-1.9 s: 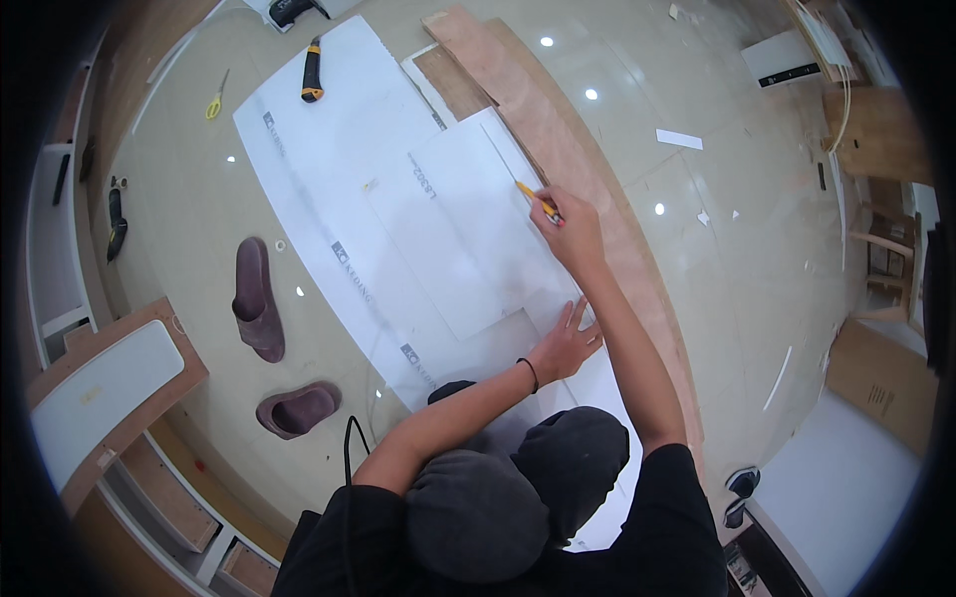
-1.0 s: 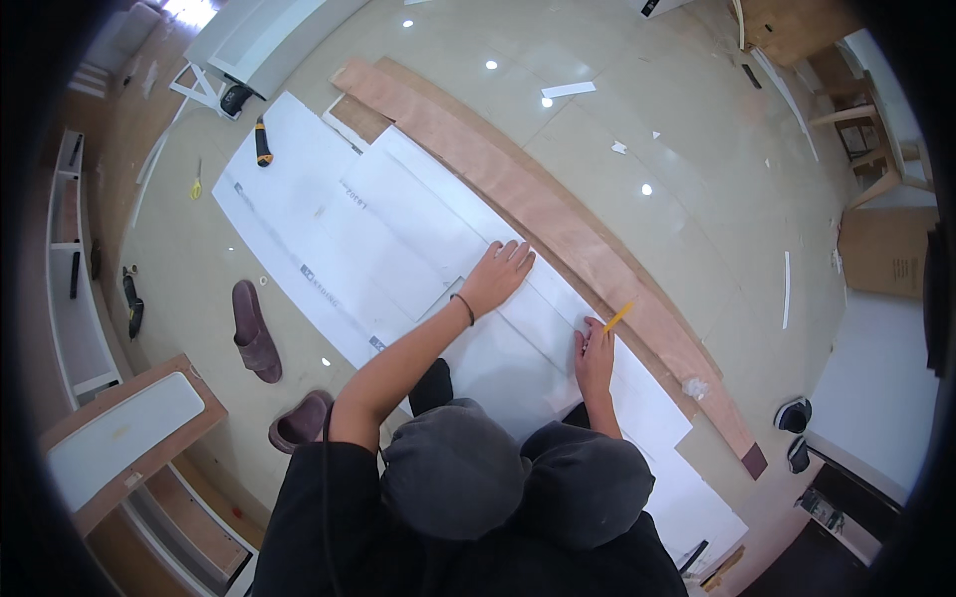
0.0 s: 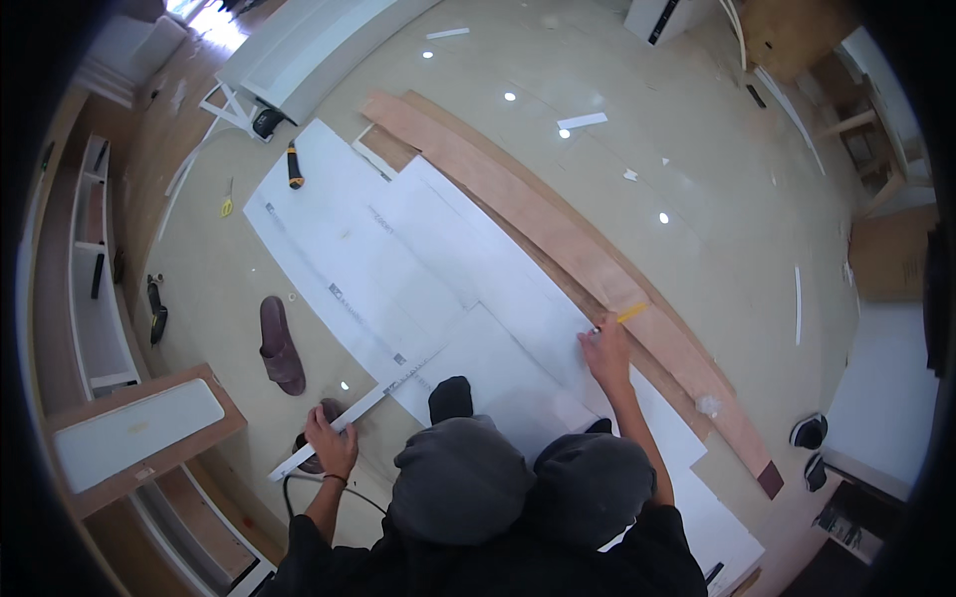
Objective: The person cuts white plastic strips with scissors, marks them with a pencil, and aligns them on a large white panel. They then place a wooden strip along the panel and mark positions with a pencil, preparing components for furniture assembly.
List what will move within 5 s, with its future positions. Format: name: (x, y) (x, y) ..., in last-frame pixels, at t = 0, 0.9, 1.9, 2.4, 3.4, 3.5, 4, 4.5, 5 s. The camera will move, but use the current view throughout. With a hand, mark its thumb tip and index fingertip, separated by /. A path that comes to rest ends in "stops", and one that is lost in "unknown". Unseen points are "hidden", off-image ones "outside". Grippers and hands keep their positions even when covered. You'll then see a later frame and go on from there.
yellow pencil: (621, 318) (606, 358) (657, 447) (649, 481) (691, 483) (695, 483) (707, 492) (708, 487) (693, 476)
L-shaped white plastic sheet: (530, 306) (526, 297) (540, 338) (536, 338) (528, 337) (514, 328) (516, 329) (513, 323) (521, 334)
narrow white plastic strip: (354, 412) (374, 411) stops
left hand: (346, 427)/(319, 409) (343, 164)/(326, 186) (443, 290)/(440, 286) (414, 275)/(407, 276) (409, 283)/(412, 278) (405, 271)/(406, 275) (359, 239)/(370, 239) (343, 233)/(358, 237) (477, 336)/(453, 303)
right hand: (575, 337)/(597, 323) (591, 399)/(592, 396) (644, 425)/(649, 438) (653, 440)/(656, 464) (697, 465)/(698, 469) (700, 469)/(697, 470) (702, 476)/(699, 478) (707, 468)/(706, 477) (685, 460)/(693, 473)

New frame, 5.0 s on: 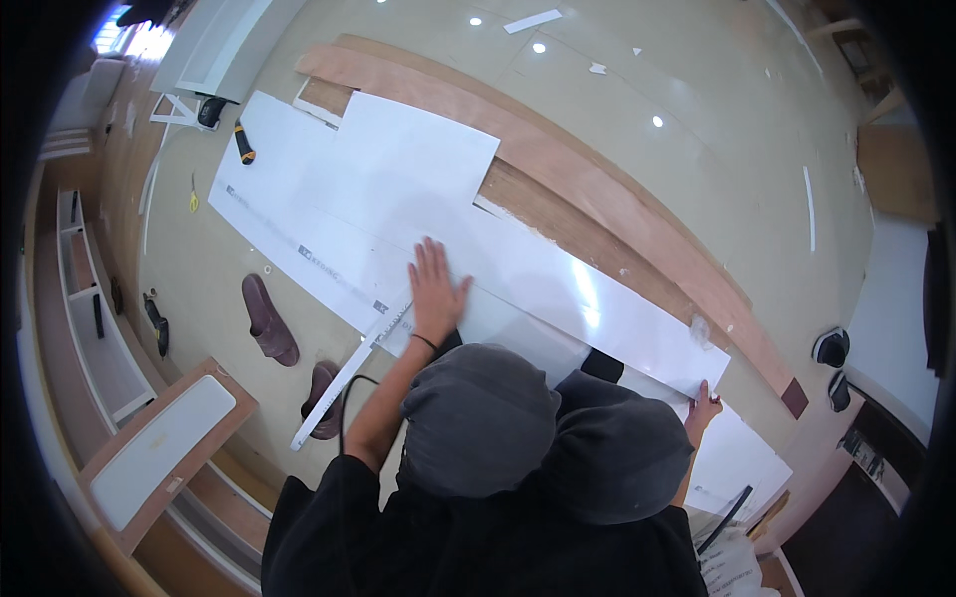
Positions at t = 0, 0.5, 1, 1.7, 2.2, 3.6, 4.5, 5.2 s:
yellow pencil: (714, 398) (711, 400) (738, 427) (700, 263) (592, 208) (571, 176) (455, 239) (445, 257)
L-shaped white plastic sheet: (508, 261) (509, 267) (522, 263) (535, 253) (520, 250) (512, 250) (426, 270) (466, 274)
narrow white plastic strip: (351, 369) (351, 369) (351, 369) (351, 369) (351, 369) (351, 369) (340, 393) (168, 300)
left hand: (458, 271)/(426, 241) (475, 278)/(459, 246) (466, 266)/(443, 274) (469, 253)/(476, 240) (466, 253)/(471, 240) (526, 318)/(532, 291) (409, 346)/(395, 330) (189, 311)/(173, 313)
right hand: (704, 381)/(714, 395) (703, 382)/(709, 391) (730, 415)/(732, 425) (656, 277)/(674, 266) (534, 259)/(577, 227) (508, 221)/(552, 193) (472, 249)/(462, 228) (459, 264)/(464, 251)

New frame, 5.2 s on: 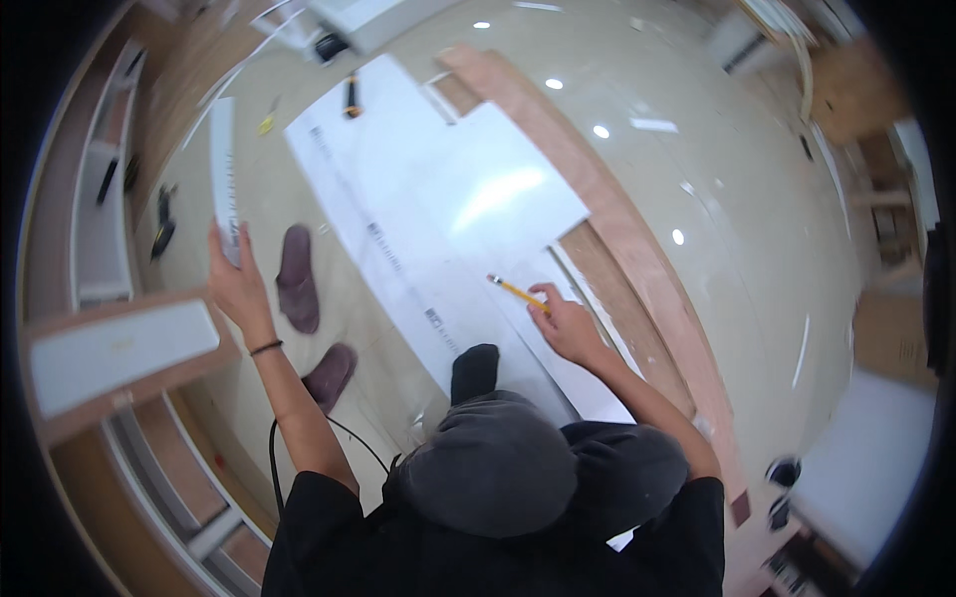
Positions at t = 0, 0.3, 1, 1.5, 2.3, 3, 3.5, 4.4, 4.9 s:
yellow pencil: (521, 294) (598, 312) (598, 323) (600, 332) (617, 348) (682, 434) (612, 390) (594, 151) (683, 89)
L-shaped white plastic sheet: (535, 316) (549, 319) (550, 321) (554, 332) (547, 336) (618, 352) (557, 320) (551, 305) (551, 305)
narrow white plastic strip: (226, 201) (300, 166) (177, 2) (233, 93) stops
long wooden strip: (635, 261) (635, 261) (635, 261) (635, 261) (635, 261) (635, 261) (635, 261) (624, 250) (646, 291)
left hand: (245, 226)/(222, 219) (300, 187)/(288, 179) unknown
right hand: (535, 305)/(538, 296) (581, 336)/(598, 335) (591, 350)/(603, 342) (584, 356)/(602, 342) (591, 386)/(603, 369) (664, 459)/(676, 449) (605, 417)/(615, 407) (621, 281)/(657, 254) (614, 295)/(648, 263)

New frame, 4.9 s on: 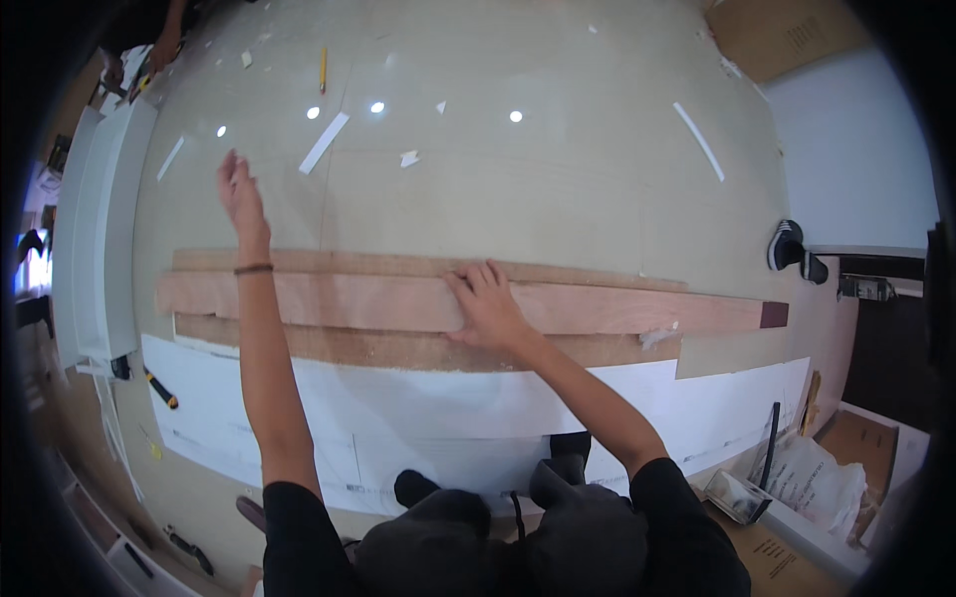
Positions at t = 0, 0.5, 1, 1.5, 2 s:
L-shaped white plastic sheet: (426, 403) (412, 405) (399, 393) (390, 380) (386, 301)
long wooden strip: (471, 304) (460, 230) (449, 210) stops
left hand: (242, 164)/(231, 159) (296, 433)/(276, 443) (298, 441)/(294, 468) (265, 460)/(265, 444) (239, 363)/(245, 360)
right hand: (450, 336)/(448, 276) (489, 258)/(492, 199) (477, 352)/(479, 323) (493, 365)/(500, 352) (487, 302)/(491, 273)

